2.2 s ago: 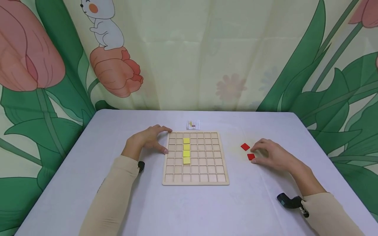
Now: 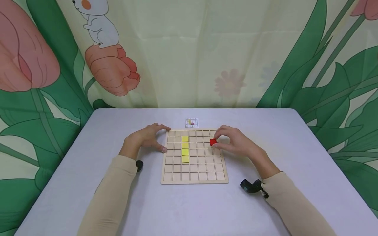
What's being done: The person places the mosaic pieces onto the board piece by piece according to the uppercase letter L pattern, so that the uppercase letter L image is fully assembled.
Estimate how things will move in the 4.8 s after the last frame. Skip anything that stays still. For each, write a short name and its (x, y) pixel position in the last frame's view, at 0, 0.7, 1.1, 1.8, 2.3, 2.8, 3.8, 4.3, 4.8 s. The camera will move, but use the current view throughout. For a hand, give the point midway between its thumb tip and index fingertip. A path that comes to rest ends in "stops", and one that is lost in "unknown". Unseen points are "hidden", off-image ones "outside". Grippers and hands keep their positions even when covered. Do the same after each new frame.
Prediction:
red square mosaic tile: (213, 142) (198, 150) (195, 154) (193, 160) stops
right hand: (215, 145) (200, 154) (197, 158) (196, 162) (199, 159) (210, 153) (235, 142) (243, 137) (247, 140)

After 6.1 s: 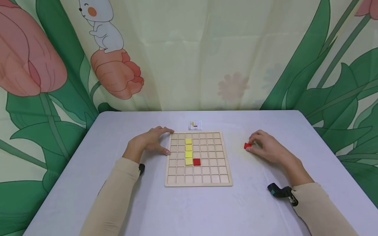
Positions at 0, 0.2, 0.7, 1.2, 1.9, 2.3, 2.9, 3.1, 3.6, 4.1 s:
red square mosaic tile: (247, 146) (247, 145) (241, 146) (233, 147) (217, 147) (210, 154) (205, 159) stops
right hand: (251, 148) (250, 149) (243, 149) (236, 150) (219, 150) (213, 157) (207, 162) (207, 163) (207, 165) (208, 160)

